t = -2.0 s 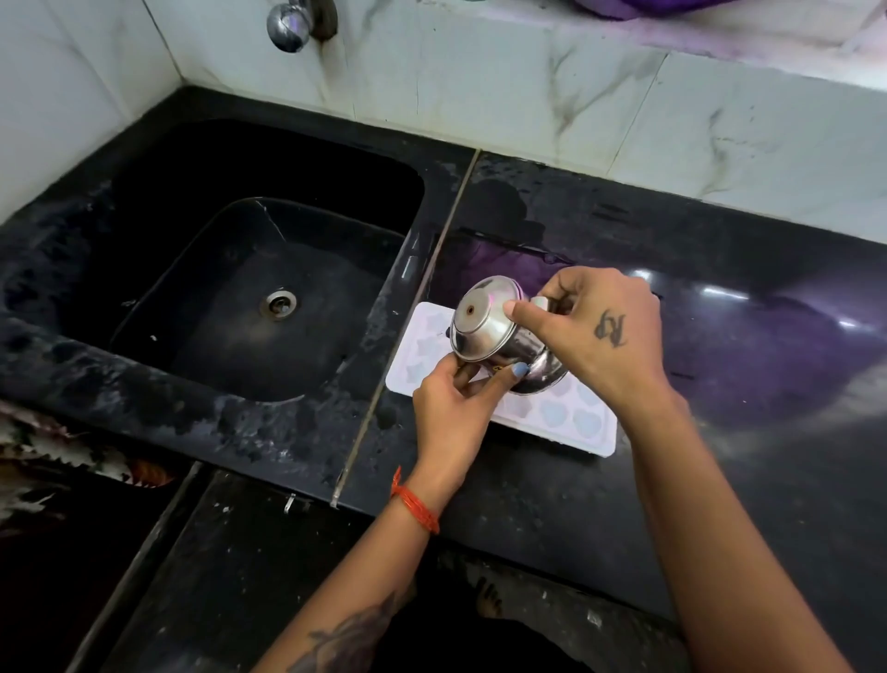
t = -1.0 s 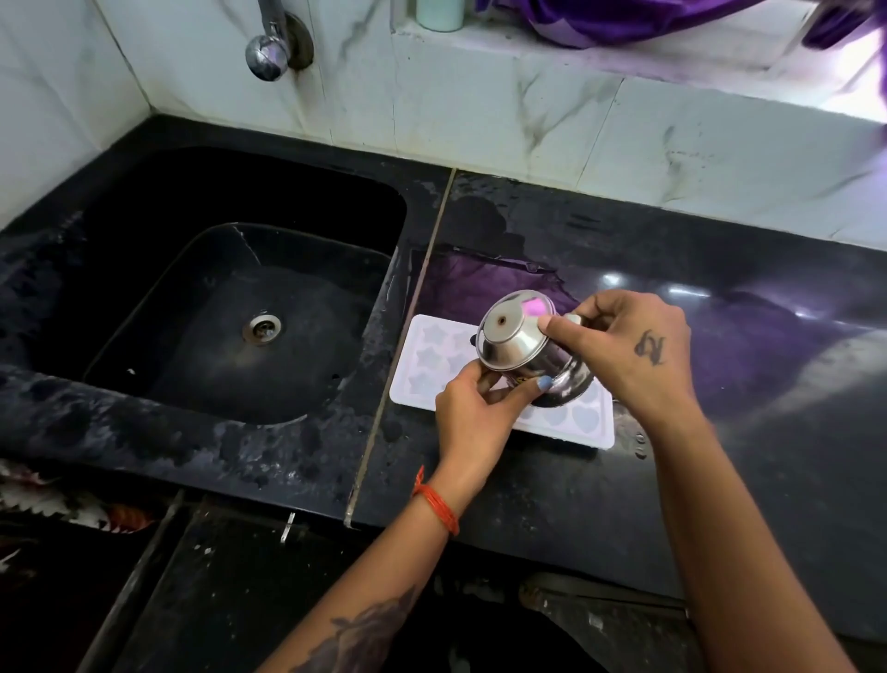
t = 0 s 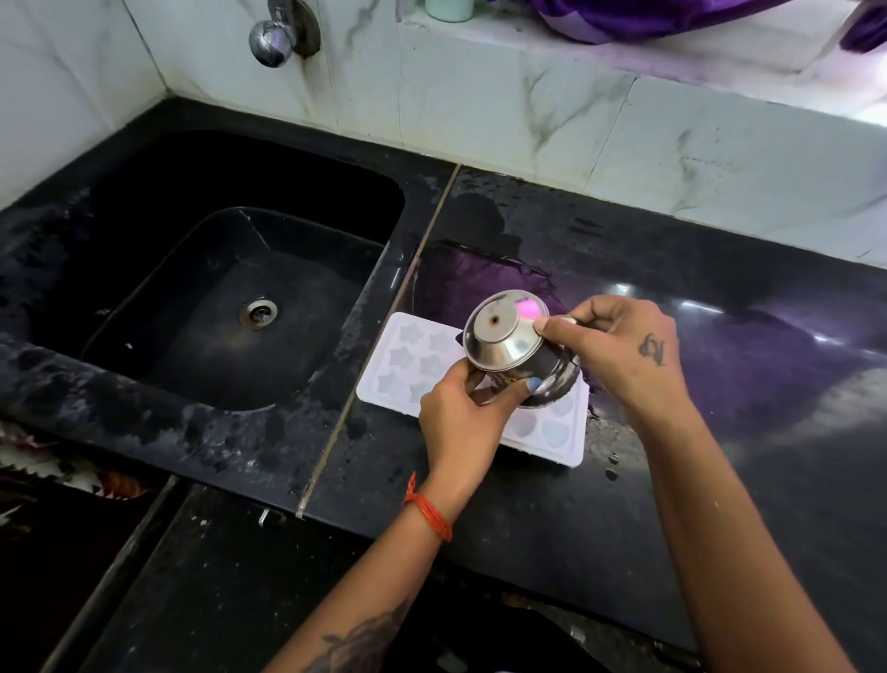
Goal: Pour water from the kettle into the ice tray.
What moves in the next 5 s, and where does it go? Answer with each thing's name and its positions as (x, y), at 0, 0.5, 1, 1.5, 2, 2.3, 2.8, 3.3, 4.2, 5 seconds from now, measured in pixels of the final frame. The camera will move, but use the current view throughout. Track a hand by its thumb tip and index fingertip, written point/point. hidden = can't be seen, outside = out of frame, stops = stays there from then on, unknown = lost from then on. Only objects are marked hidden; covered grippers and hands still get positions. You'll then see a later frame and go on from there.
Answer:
small steel kettle: (518, 346) (540, 360) (546, 360) (578, 366) (588, 373) (593, 376) (619, 381) (621, 386) (655, 400) (671, 404)
left hand: (536, 380)/(503, 360) (554, 401)/(534, 381) (561, 399)/(535, 383) (594, 404)/(562, 383) (599, 416)/(577, 395) (605, 416)/(582, 394) (632, 421)/(600, 395) (631, 432)/(606, 406) (667, 442)/(641, 419) (687, 439)/(646, 416)
right hand: (534, 316)/(554, 335) (550, 322)/(570, 343) (559, 325)/(581, 343) (601, 333)/(617, 352) (606, 336)/(619, 356) (615, 345)/(634, 361) (649, 350)/(665, 369) (644, 353)/(659, 371) (679, 366)/(693, 386) (702, 376)/(719, 398)

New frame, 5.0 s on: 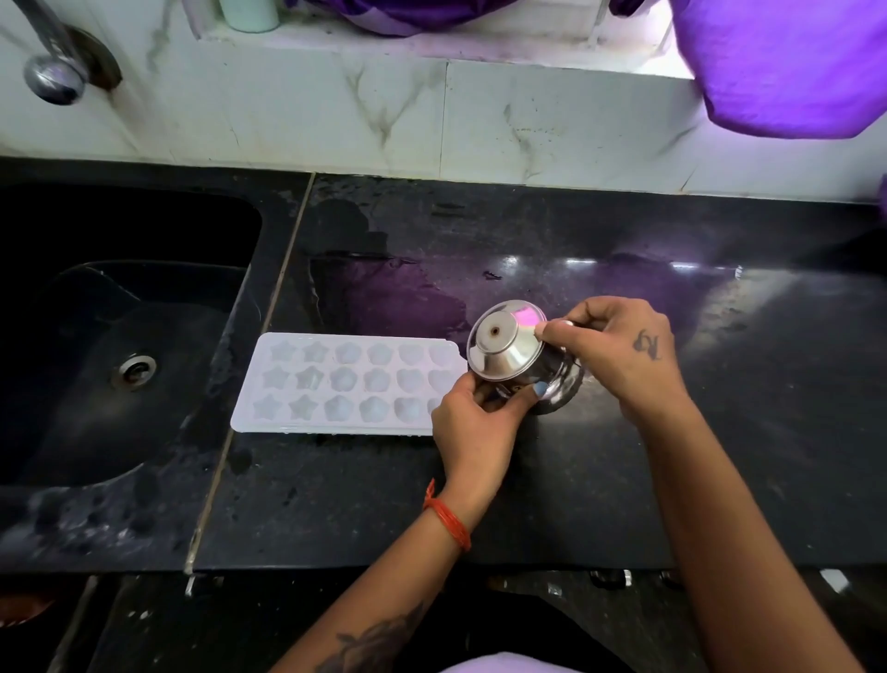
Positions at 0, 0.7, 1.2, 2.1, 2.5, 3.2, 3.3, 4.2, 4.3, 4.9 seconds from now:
small steel kettle: (521, 354) (414, 338) (324, 353) (334, 356) (350, 365) (368, 360) (375, 360) (393, 370) (395, 368) (427, 373)
left hand: (542, 381)/(510, 371) (442, 367)/(411, 355) (360, 384)/(338, 371) (367, 386)/(342, 373) (386, 399)/(367, 393) (400, 392)/(372, 377) (406, 392)/(378, 379) (425, 402)/(404, 392) (427, 400)/(402, 387) (460, 405)/(438, 395)
right hand: (535, 321)/(552, 337) (421, 304)/(442, 315) (312, 318)/(335, 328) (333, 322)/(355, 336) (336, 331)/(357, 341) (370, 330)/(389, 342) (374, 327)/(396, 340) (386, 334)/(409, 345) (393, 333)/(418, 345) (418, 337)/(444, 354)

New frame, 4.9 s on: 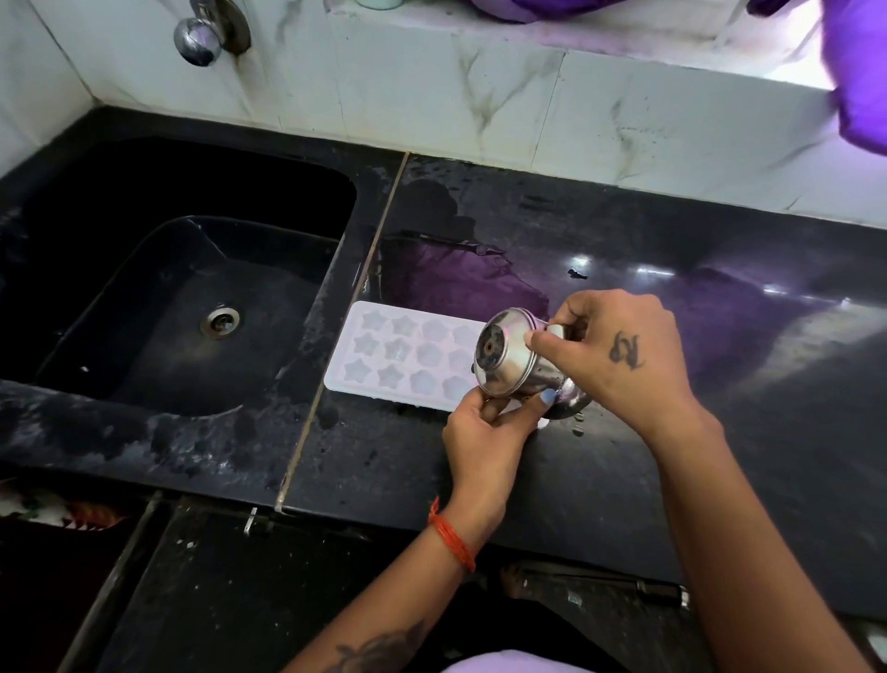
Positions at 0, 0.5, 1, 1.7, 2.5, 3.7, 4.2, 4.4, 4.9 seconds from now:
small steel kettle: (527, 361) (532, 364) (560, 368) (573, 371) (614, 383) (624, 371) (580, 314) (548, 293) (454, 232)
left hand: (553, 397)/(526, 384) (557, 401)/(531, 386) (580, 404)/(552, 388) (590, 412)/(576, 393) (627, 421)/(596, 403) (635, 410)/(602, 392) (591, 349)/(548, 327) (562, 330)/(506, 300) (466, 273)/(416, 227)
right hand: (529, 323)/(554, 343) (534, 328)/(555, 342) (570, 335)/(593, 353) (579, 336)/(590, 348) (627, 352)/(643, 368) (637, 344)/(654, 359) (596, 288)/(608, 299) (570, 267)/(584, 281) (484, 215)/(494, 228)

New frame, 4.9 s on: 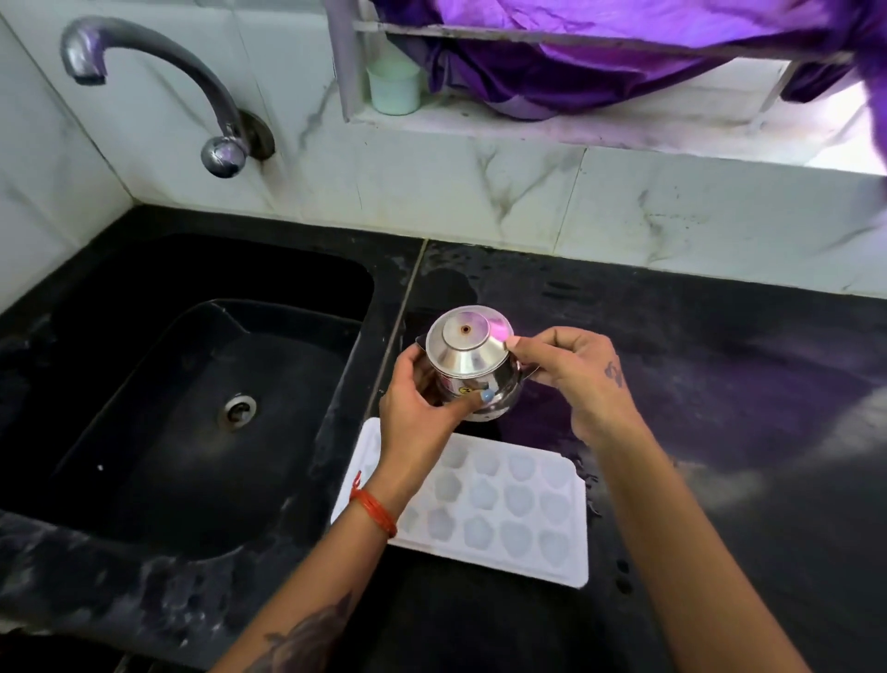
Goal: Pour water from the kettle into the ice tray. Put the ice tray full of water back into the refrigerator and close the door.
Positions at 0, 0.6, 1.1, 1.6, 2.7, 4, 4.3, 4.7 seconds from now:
small steel kettle: (473, 361) (434, 270) (446, 251) (444, 254) (441, 263) stops
white plastic ice tray: (464, 497) (464, 497) (464, 497) (464, 497) (462, 491) (422, 475) (342, 509) (165, 597)
left hand: (487, 399)/(433, 343) (442, 298)/(403, 257) (454, 271)/(420, 237) (455, 280)/(415, 240) (407, 476)/(361, 411) (280, 496)/(295, 492) (170, 574)/(191, 559) outside
right hand: (506, 340)/(517, 356) (463, 256)/(468, 267) (474, 242)/(476, 251) (467, 246)/(480, 247) (528, 481)/(570, 443) (540, 488)/(544, 451) (465, 492)/(463, 452) (292, 527)/(291, 482)

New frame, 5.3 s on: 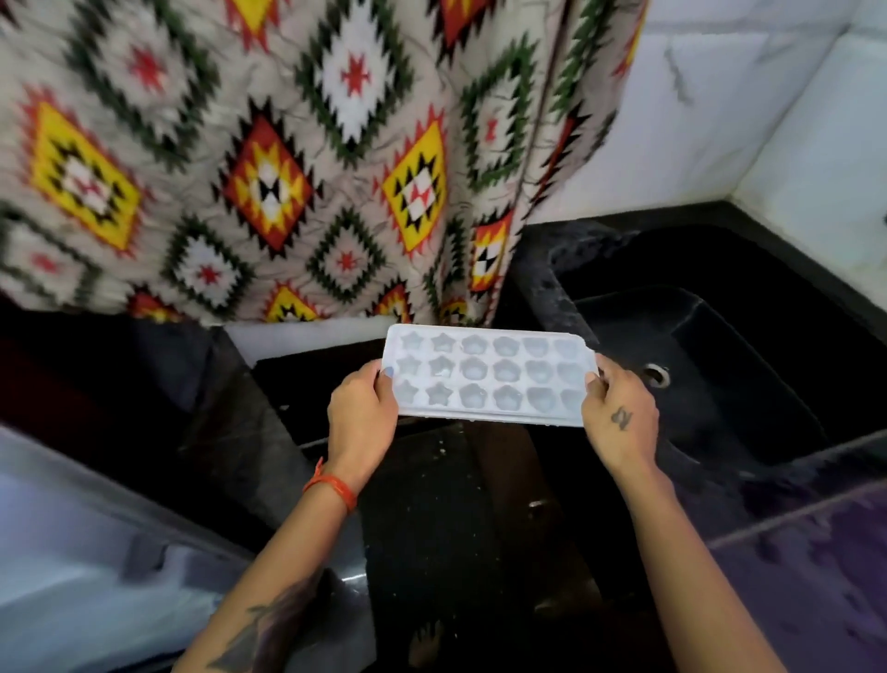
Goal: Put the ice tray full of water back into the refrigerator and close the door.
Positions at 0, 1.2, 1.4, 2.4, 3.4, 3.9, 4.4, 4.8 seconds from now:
white plastic ice tray: (489, 375) (114, 645) outside outside outside hidden hidden hidden
left hand: (381, 366)/(385, 368) outside outside unknown
right hand: (593, 375)/(590, 352) (233, 513)/(222, 472) (141, 597)/(119, 562) outside outside outside unknown

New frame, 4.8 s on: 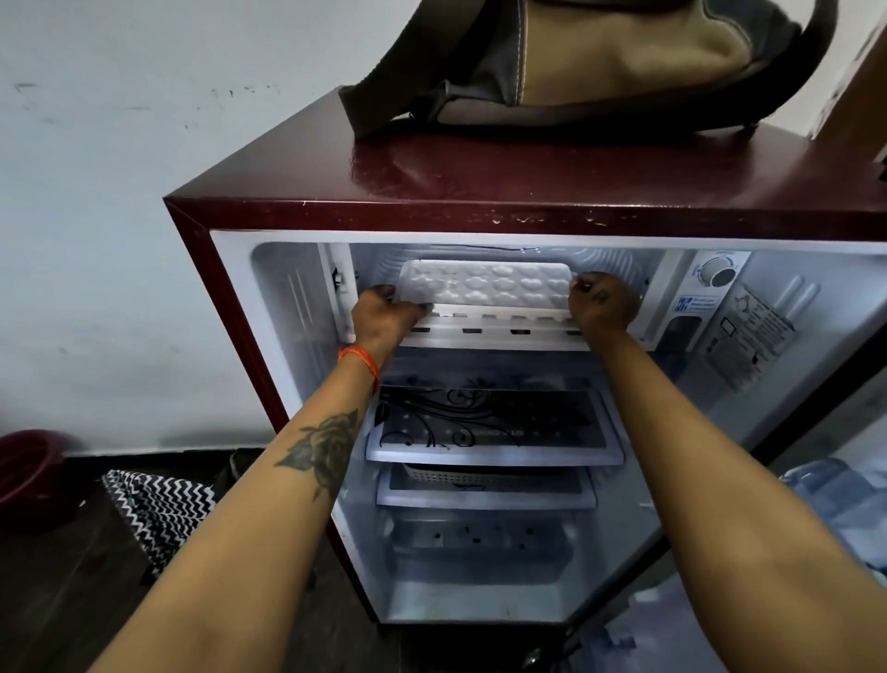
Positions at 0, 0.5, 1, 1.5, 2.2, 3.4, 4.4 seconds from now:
left hand: (434, 305)/(410, 292) (434, 305)/(394, 284) (447, 380)/(399, 336) (457, 561)/(410, 469) outside unknown
right hand: (578, 280)/(571, 293) (565, 278)/(574, 287) (531, 359)/(564, 331) (506, 545)/(556, 486) outside unknown

